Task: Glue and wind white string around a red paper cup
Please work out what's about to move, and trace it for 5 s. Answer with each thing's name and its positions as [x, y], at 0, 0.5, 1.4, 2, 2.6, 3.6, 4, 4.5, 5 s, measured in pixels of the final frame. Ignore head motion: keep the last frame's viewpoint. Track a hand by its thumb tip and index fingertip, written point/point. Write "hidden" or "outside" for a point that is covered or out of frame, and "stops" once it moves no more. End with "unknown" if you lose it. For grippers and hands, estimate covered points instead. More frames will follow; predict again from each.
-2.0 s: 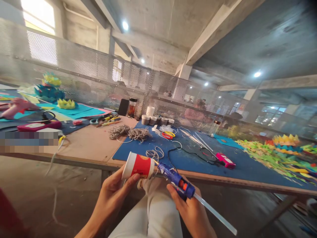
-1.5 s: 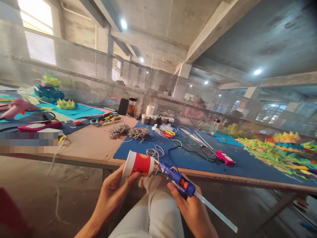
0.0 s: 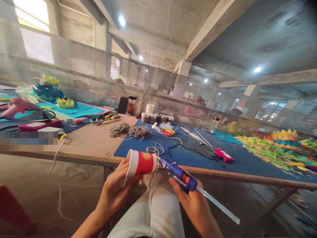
red and white paper cup: [143, 163] [141, 159] [139, 159] [139, 159] [137, 158] [140, 164] stops
blue hot glue gun: [178, 174] [182, 175] [179, 149] [175, 150] stops
left hand: [140, 176]/[147, 166] [143, 167]/[144, 159] [140, 161]/[143, 159] [140, 161]/[143, 156] [136, 161]/[139, 155] [141, 167]/[145, 161] [140, 167]/[144, 161] [138, 170]/[143, 163] [139, 171]/[143, 164]
right hand: [172, 182]/[171, 181] [174, 182]/[172, 183] [183, 158]/[182, 148] [184, 155]/[178, 147] [152, 176]/[153, 166] [157, 157]/[156, 160] [157, 156]/[157, 160] stops

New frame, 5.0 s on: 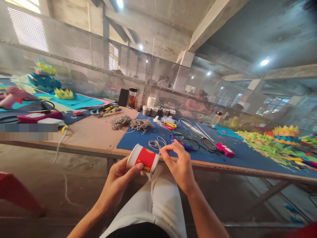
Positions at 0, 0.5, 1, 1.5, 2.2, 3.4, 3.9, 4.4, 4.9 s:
red and white paper cup: [144, 158] [144, 159] [144, 159] [144, 158] [143, 157] [149, 163] [146, 161] [147, 161] [143, 160]
right hand: [162, 151]/[163, 155] [161, 151]/[161, 155] [162, 152]/[163, 156] [162, 152]/[162, 157] [161, 156]/[161, 153] [166, 159]/[165, 160] [167, 161]/[164, 160] [190, 149]/[187, 144] [187, 150]/[185, 145]

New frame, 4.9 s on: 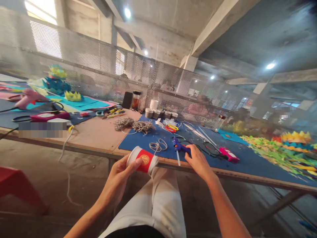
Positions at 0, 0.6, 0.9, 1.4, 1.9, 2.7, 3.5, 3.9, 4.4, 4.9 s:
blue hot glue gun: [179, 147] [185, 155] [181, 169] [175, 175] [173, 173] [174, 171] [174, 172] [175, 173] [186, 161] [181, 147]
left hand: [143, 161]/[147, 157] [140, 158]/[143, 153] [138, 155]/[143, 154] stops
right hand: [188, 153]/[186, 148] [182, 167]/[179, 166] [178, 180]/[175, 177] [172, 184]/[174, 184] [172, 182]/[175, 184] [173, 179]/[173, 177] [173, 181]/[175, 183] [173, 181]/[175, 184] [182, 171]/[179, 165] [184, 156]/[184, 146]

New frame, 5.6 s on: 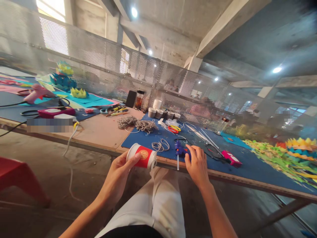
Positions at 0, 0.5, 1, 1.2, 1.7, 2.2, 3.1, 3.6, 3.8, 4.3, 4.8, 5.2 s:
left hand: [143, 155]/[146, 152] [142, 157]/[144, 152] [143, 157]/[145, 152] [144, 157]/[147, 152] [143, 160]/[146, 155] [142, 160]/[145, 155] [142, 162]/[144, 154] [140, 159]/[143, 154] stops
right hand: [187, 154]/[186, 146] [153, 173]/[153, 168] [162, 169]/[161, 169] [163, 165]/[162, 164] [162, 156]/[162, 157] [160, 154]/[159, 155] [160, 154]/[160, 156] [160, 155]/[159, 157] [160, 155]/[159, 157] [161, 155]/[158, 157] [159, 155]/[157, 158] [158, 156]/[154, 158]

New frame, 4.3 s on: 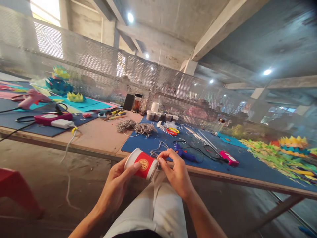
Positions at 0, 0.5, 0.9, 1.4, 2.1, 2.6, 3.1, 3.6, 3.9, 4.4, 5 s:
red and white paper cup: [142, 164] [142, 165] [142, 166] [143, 163] [148, 163] [148, 162] [144, 158] [142, 157] stops
blue hot glue gun: [183, 153] [183, 153] [183, 153] [183, 153] [193, 152] [204, 158] [190, 170] [180, 177] [175, 175] stops
left hand: [142, 163]/[145, 158] [142, 163]/[145, 159] [141, 161]/[145, 157] [142, 159]/[145, 155] [147, 161]/[149, 158] [148, 161]/[151, 156] [142, 160]/[144, 161] [141, 160]/[144, 158] stops
right hand: [161, 158]/[159, 160] [160, 158]/[158, 161] [158, 159]/[155, 161] [189, 154]/[187, 149] [192, 159]/[190, 150] [197, 169]/[193, 166] [181, 181]/[177, 176] [174, 189]/[175, 185] [171, 187]/[174, 187] stops

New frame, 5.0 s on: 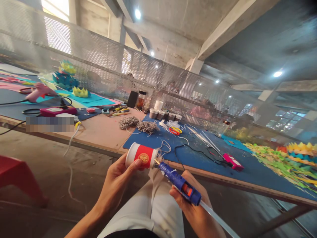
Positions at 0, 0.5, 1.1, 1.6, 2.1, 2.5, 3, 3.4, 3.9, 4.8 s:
blue hot glue gun: [179, 182] [181, 182] [183, 183] [181, 181] [180, 180] [180, 180] [180, 180] [180, 179] [179, 177] [179, 174]
left hand: [142, 158]/[145, 152] [143, 160]/[145, 151] [143, 159]/[145, 152] [142, 159]/[144, 155] [142, 159]/[144, 155] [142, 161]/[144, 155] [142, 161]/[145, 154] [142, 163]/[144, 156] [143, 165]/[144, 157] [143, 166]/[144, 159]
right hand: [172, 190]/[176, 192] [173, 189]/[176, 191] [174, 191]/[178, 194] [173, 188]/[179, 191] [173, 188]/[178, 189] [173, 187]/[177, 187] [173, 186]/[179, 190] [173, 185]/[178, 189] [172, 184]/[176, 187] [172, 182]/[172, 171]

